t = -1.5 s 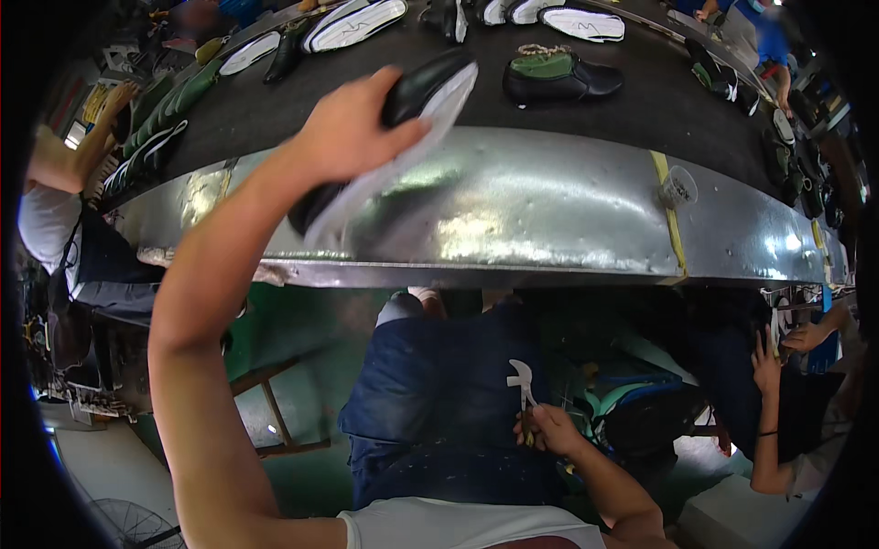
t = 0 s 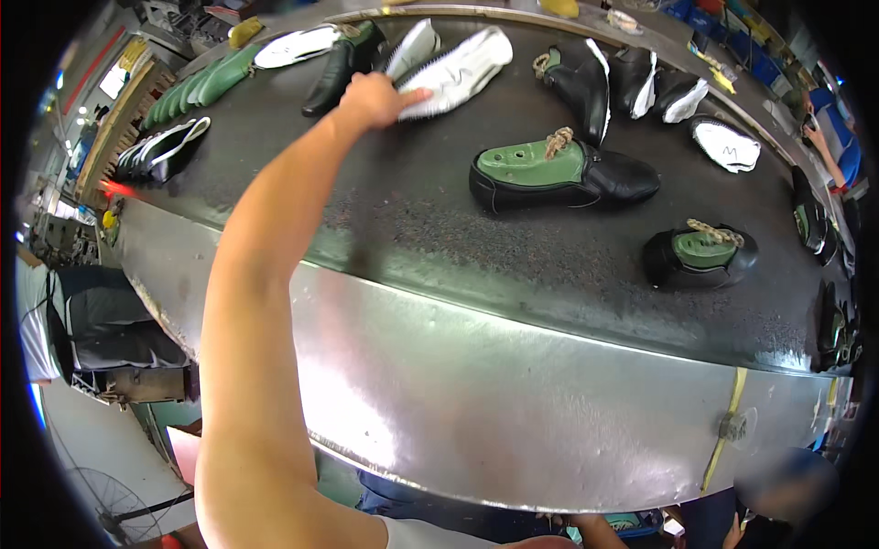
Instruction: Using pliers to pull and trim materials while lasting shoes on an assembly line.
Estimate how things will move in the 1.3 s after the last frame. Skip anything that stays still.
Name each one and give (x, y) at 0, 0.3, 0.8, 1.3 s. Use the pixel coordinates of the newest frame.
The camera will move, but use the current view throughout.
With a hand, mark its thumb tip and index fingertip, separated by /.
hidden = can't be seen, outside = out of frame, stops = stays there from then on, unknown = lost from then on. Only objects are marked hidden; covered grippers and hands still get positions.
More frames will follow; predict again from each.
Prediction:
black lasted shoe with marked white insole: (455, 73) (350, 241) (321, 323) (374, 543)
black lasted shoe with white insole: (408, 52) (295, 200) (253, 260) (253, 260)
metal lasting pliers: hidden (541, 493) (520, 522) (519, 534)
left hand: (431, 96)/(381, 96) (304, 277)/(264, 247) (368, 318)/(330, 234) (374, 523)/(369, 465)
right hand: (552, 486)/(538, 492) (553, 495)/(527, 505) (530, 531)/(505, 536) outside/(504, 542)

